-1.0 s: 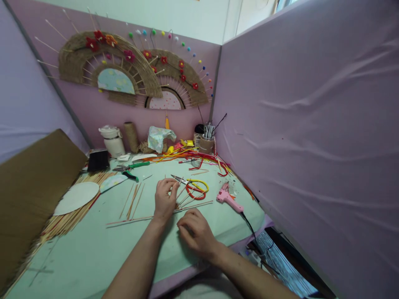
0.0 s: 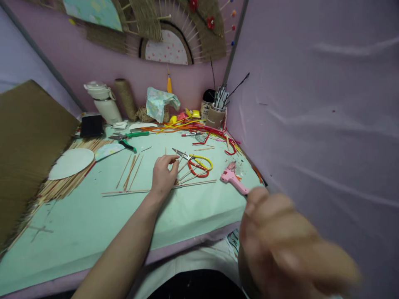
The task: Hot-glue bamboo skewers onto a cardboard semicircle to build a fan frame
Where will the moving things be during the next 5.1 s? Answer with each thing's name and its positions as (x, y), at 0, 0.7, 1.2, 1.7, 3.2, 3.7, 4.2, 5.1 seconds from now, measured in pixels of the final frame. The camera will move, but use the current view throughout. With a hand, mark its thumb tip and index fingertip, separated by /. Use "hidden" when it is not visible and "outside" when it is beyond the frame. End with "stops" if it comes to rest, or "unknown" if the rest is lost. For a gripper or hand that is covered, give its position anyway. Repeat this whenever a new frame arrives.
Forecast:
pink hot glue gun: (233, 179) (233, 179) (232, 176) (232, 176) hidden (191, 176) (191, 174) (234, 169)
bamboo skewer: hidden hidden hidden hidden (156, 150) (156, 150) (156, 150) (165, 153)
left hand: (177, 160)/(179, 159) (173, 160)/(177, 160) (180, 166)/(179, 167) (179, 162)/(180, 166) (159, 154)/(159, 157) (159, 155)/(159, 158) (159, 154)/(159, 158) (166, 157)/(167, 160)

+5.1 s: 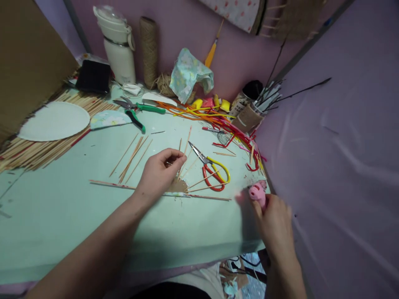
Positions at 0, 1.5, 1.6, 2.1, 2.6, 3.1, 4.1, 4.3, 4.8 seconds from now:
pink hot glue gun: (258, 194) (253, 201) stops
bamboo skewer: (185, 150) (200, 170) (200, 170) (200, 169) (201, 168) (200, 169) (194, 174) (191, 176) hidden
left hand: (186, 157)/(185, 160) (191, 169)/(192, 170) (191, 170)/(193, 171) (193, 173)/(190, 179) (191, 172)/(189, 180) (191, 173)/(190, 180) (184, 177)/(185, 180) (184, 175)/(185, 178) (181, 168)/(183, 170)
right hand: (252, 194)/(257, 198) (210, 153)/(213, 154) (209, 153)/(212, 154) (208, 153)/(210, 152) (227, 154)/(220, 153) (232, 154)/(225, 153) (196, 172)/(195, 175) (193, 174)/(192, 177) (190, 176)/(190, 181)

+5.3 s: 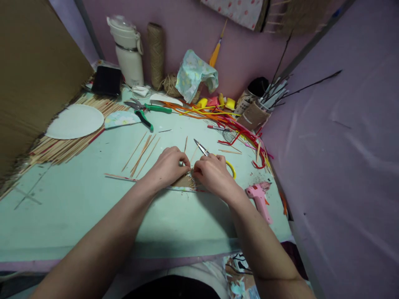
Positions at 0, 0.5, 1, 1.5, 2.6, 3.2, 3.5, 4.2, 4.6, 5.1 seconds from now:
left hand: (187, 166)/(188, 168) (182, 177)/(184, 178) (181, 177)/(184, 179) (183, 176)/(184, 178) (188, 179)/(188, 181) (187, 178)/(186, 180) (184, 178)/(184, 181) (180, 176)/(182, 179) stops
right hand: (196, 171)/(197, 177) (197, 170)/(197, 177) (198, 170)/(198, 176) (204, 167)/(205, 170) (201, 177)/(201, 181) (197, 178)/(199, 183) stops

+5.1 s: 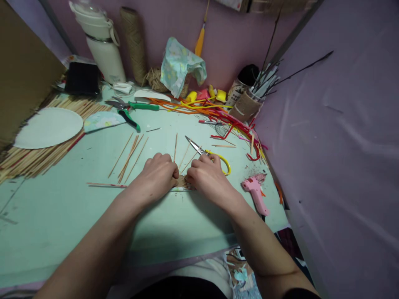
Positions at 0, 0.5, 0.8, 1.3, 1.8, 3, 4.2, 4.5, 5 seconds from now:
red and yellow scissors: (207, 155) (207, 155) (207, 155) (207, 155) (213, 158) (212, 158) (216, 164) (216, 163) (213, 162)
left hand: (172, 178)/(176, 180) (173, 178)/(176, 180) (176, 176)/(175, 179) (192, 175)/(195, 176) (190, 178)/(194, 182) (188, 177)/(194, 181) (180, 155)/(183, 153) (188, 160)/(190, 160) (191, 160)/(184, 163)
right hand: (190, 175)/(193, 182) (194, 172)/(196, 176) (227, 153)/(225, 158) (228, 160)/(221, 159) (225, 162)/(216, 159) (221, 163)/(214, 160) (236, 160)/(224, 154) (232, 160)/(220, 155) (221, 151)/(210, 141)

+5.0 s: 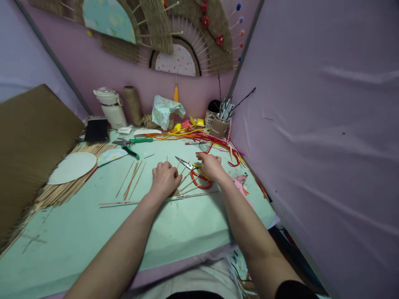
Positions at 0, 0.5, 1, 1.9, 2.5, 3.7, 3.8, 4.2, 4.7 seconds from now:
right hand: (204, 163)/(195, 157) (202, 163)/(192, 159) (201, 163)/(192, 159) (208, 167)/(204, 168) (209, 167)/(207, 169) (205, 167)/(204, 168) (205, 170)/(205, 171) (205, 166)/(204, 167) (206, 166)/(203, 167)

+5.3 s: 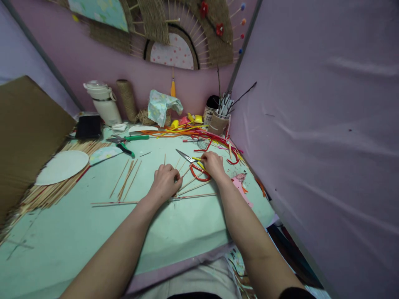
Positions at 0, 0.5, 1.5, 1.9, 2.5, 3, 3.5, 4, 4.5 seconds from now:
left hand: (181, 177)/(179, 181) (181, 177)/(179, 179) (183, 180)/(182, 180) (184, 184)/(182, 184) (184, 185)/(182, 185) (183, 178)/(177, 183) (181, 177)/(177, 183) (181, 177)/(177, 183) (173, 173)/(170, 174)
right hand: (203, 158)/(200, 160) (205, 157)/(202, 158) (204, 161)/(202, 161) (203, 171)/(202, 170) (201, 170)/(202, 169) (201, 170)/(201, 170) (203, 165)/(202, 165) (204, 161)/(207, 158) (203, 162)/(206, 157)

